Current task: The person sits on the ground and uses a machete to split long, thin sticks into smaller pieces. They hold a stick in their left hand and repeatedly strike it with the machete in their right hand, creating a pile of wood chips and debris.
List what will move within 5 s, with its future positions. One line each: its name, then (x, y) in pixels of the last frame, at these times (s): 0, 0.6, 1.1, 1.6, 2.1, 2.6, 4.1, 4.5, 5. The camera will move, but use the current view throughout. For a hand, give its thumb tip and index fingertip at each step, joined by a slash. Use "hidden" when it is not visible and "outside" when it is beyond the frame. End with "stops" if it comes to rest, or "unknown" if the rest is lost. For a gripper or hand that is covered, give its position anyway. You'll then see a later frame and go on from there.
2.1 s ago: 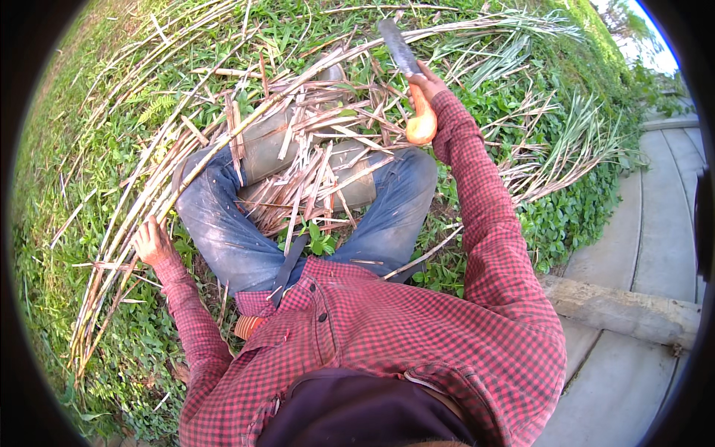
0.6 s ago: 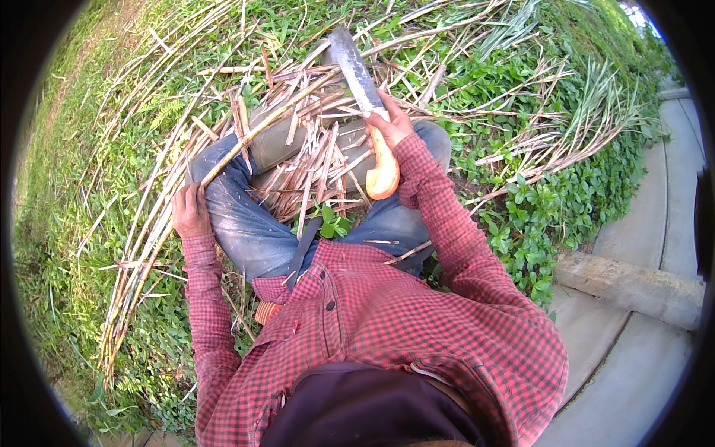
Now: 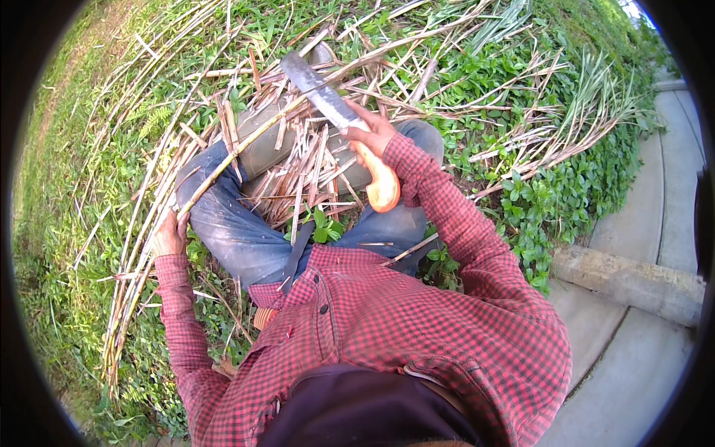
machete with orange handle: (344, 121) (438, 62) (377, 98) (303, 147) (285, 157) (465, 32) (379, 104) (350, 123) (320, 165)
long yellowish cane stalk: (304, 97) (312, 100) (319, 86) (313, 88) (301, 101) (294, 46) (286, 82) (295, 81) (315, 76)
left hand: (185, 213)/(176, 219) (187, 211)/(178, 216) (179, 207)/(172, 228) (179, 207)/(168, 229) (179, 209)/(173, 218) (135, 220)/(119, 238) (157, 210)/(153, 214) (161, 209)/(156, 211) (157, 223)/(151, 227)
right hand: (349, 131)/(352, 98) (430, 66)/(448, 56) (378, 113)/(388, 82) (322, 169)/(322, 126) (303, 181)/(303, 138) (450, 38)/(473, 23) (390, 108)/(385, 92) (362, 137)/(360, 112) (334, 179)/(328, 146)

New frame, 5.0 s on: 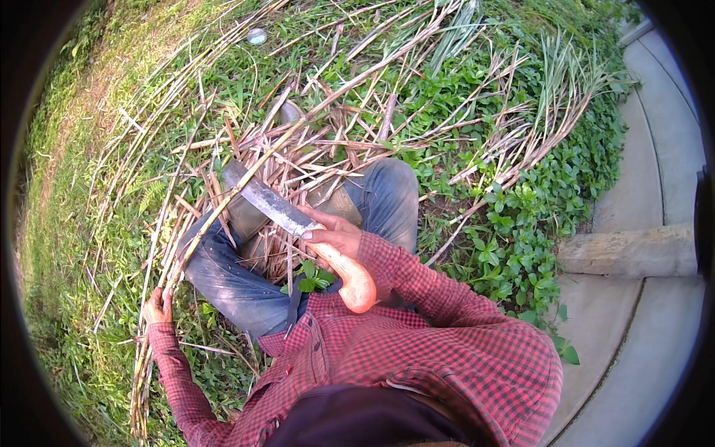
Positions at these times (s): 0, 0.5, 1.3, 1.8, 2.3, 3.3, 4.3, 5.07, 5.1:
machete with orange handle: (298, 223) (409, 99) (325, 177) (392, 117) (410, 101) (306, 163) (396, 92) (308, 158) (312, 155)
long yellowish cane stalk: (285, 136) (285, 150) (281, 165) (271, 170) (270, 172) (254, 155) (268, 161) (254, 151) (254, 149)
left hand: (167, 293)/(163, 297) (171, 307)/(166, 315) (173, 312)/(169, 313) (188, 274)/(173, 263) (241, 212)/(228, 215) (211, 227)/(207, 235) (204, 272)/(188, 290) (202, 221)/(193, 238) (200, 218)/(193, 235)
right hand: (311, 234)/(304, 204) (400, 107)/(419, 86) (330, 194)/(332, 159) (383, 127)/(401, 107) (404, 111)/(421, 90) (320, 189)/(320, 146) (392, 115)/(406, 85) (318, 190)/(319, 146) (324, 188)/(324, 144)

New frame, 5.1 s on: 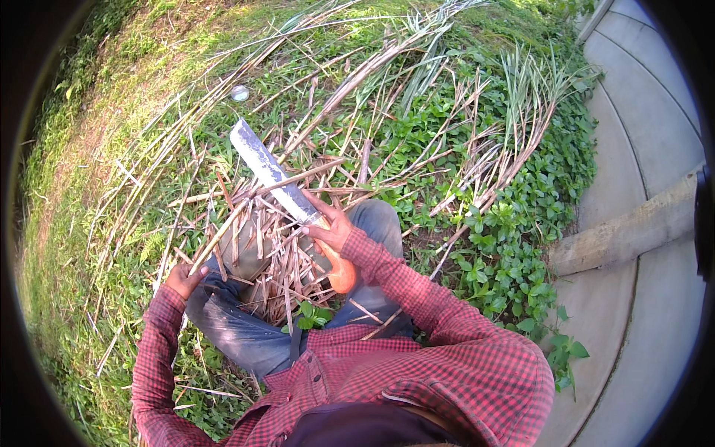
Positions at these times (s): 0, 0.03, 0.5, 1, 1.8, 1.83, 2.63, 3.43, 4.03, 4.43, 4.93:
machete with orange handle: (297, 205) (301, 202) (428, 117) (429, 128) (429, 143) (424, 140) (418, 134) (317, 242) (321, 242) (404, 210) (404, 229)
long yellowish cane stalk: (248, 201) (248, 200) (274, 175) (263, 167) (241, 216) (241, 217) (258, 246) (252, 254) stops
left hand: (204, 266)/(196, 282) (202, 264)/(196, 280) (192, 278)/(187, 278) (182, 277)/(182, 286) (196, 281)/(187, 276) (198, 282)/(189, 277) (241, 275)/(232, 281) (243, 278)/(233, 279) (243, 278)/(231, 274) (308, 226)/(301, 205) (312, 231)/(309, 226)
right hand: (309, 233)/(306, 193) (314, 231)/(311, 191) (427, 143)/(434, 139) unknown

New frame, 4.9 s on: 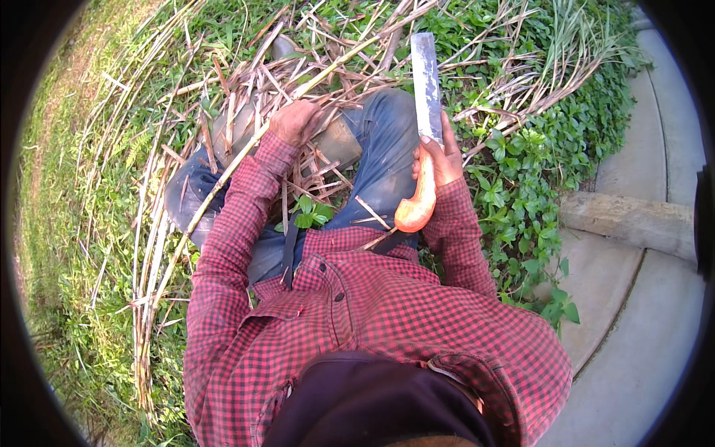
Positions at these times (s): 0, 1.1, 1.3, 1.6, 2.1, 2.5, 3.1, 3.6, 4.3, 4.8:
machete with orange handle: (429, 127) (388, 86) (437, 58) (326, 135) (459, 67) (435, 42) (385, 65) (352, 99) (430, 88) (425, 80)
long yellowish cane stalk: (248, 146) (253, 139) (255, 136) (257, 144) (255, 119) (248, 118) (251, 114) (260, 139) (280, 183) (230, 145)
left hand: (320, 116)/(318, 109) (229, 171)/(222, 180) (230, 169)/(226, 178) (234, 168)/(225, 182) (218, 165)/(211, 189) (207, 166)/(198, 195) (213, 162)/(203, 189) (236, 168)/(231, 186) (252, 197)/(249, 224) (214, 186)/(202, 193)
right hand: (424, 139)/(444, 115) (399, 97)/(395, 71) (428, 69)/(433, 49) (338, 144)/(332, 114) (450, 78)/(471, 59) (429, 69)/(445, 37) (387, 102)/(396, 58) (354, 128)/(364, 87) (421, 106)/(440, 74) (418, 97)/(435, 67)

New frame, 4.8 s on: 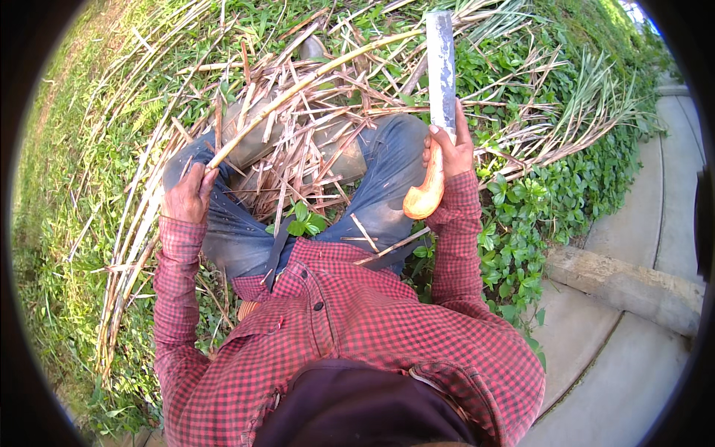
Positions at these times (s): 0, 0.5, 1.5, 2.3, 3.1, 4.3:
machete with orange handle: (444, 114) (360, 138) (496, 116) (350, 135) (352, 158) (352, 158)
long yellowish cane stalk: (240, 136) (240, 128) (256, 149) (213, 177) (215, 220) (198, 80)
left hand: (215, 173)/(202, 177) (213, 166)/(204, 172) (226, 180)/(213, 188) (236, 174)/(220, 183) (151, 284)/(141, 291) (112, 274)/(102, 259)
right hand: (433, 129)/(455, 102) (371, 163)/(373, 119) (489, 117)/(501, 106) (364, 150)/(368, 118) (349, 139)/(344, 108) (378, 99)/(377, 80)

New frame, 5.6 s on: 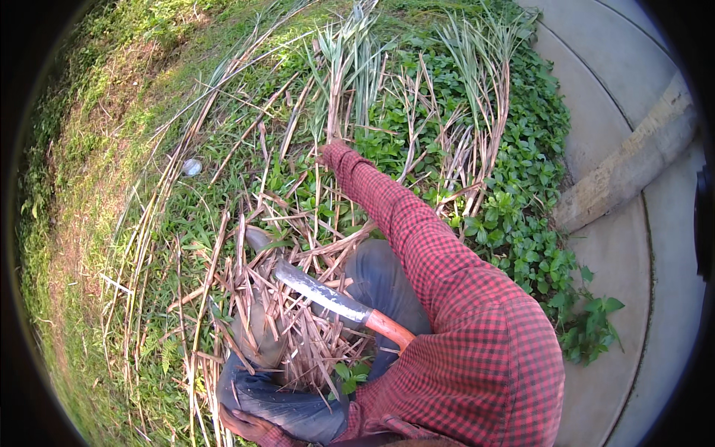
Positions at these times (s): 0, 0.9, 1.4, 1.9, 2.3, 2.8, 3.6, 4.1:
machete with orange handle: (346, 306) (346, 306) (346, 306) (346, 306) (346, 306) (346, 306) (347, 303) (304, 210)
leafy cane top with brown sheath: (335, 95) (488, 105) (488, 105) (488, 105) (488, 105) hidden hidden hidden
bunch of green cane tops: (366, 84) (366, 84) (350, 99) (362, 111) (418, 72) (495, 83) (495, 98) (495, 98)
left hand: (234, 413)/(221, 407) (233, 412)/(220, 406) (232, 411)/(224, 407) (233, 411)/(220, 405) (235, 414)/(222, 407) (234, 410)/(220, 404) (232, 398)/(219, 389) (233, 398)/(221, 391)
right hand: (318, 157)/(323, 151) (390, 153)/(387, 149) (345, 158)/(353, 166) (354, 160)/(367, 166) (397, 115)/(413, 115) (485, 102)/(498, 91) (365, 319)/(359, 293) (315, 236)/(316, 212)

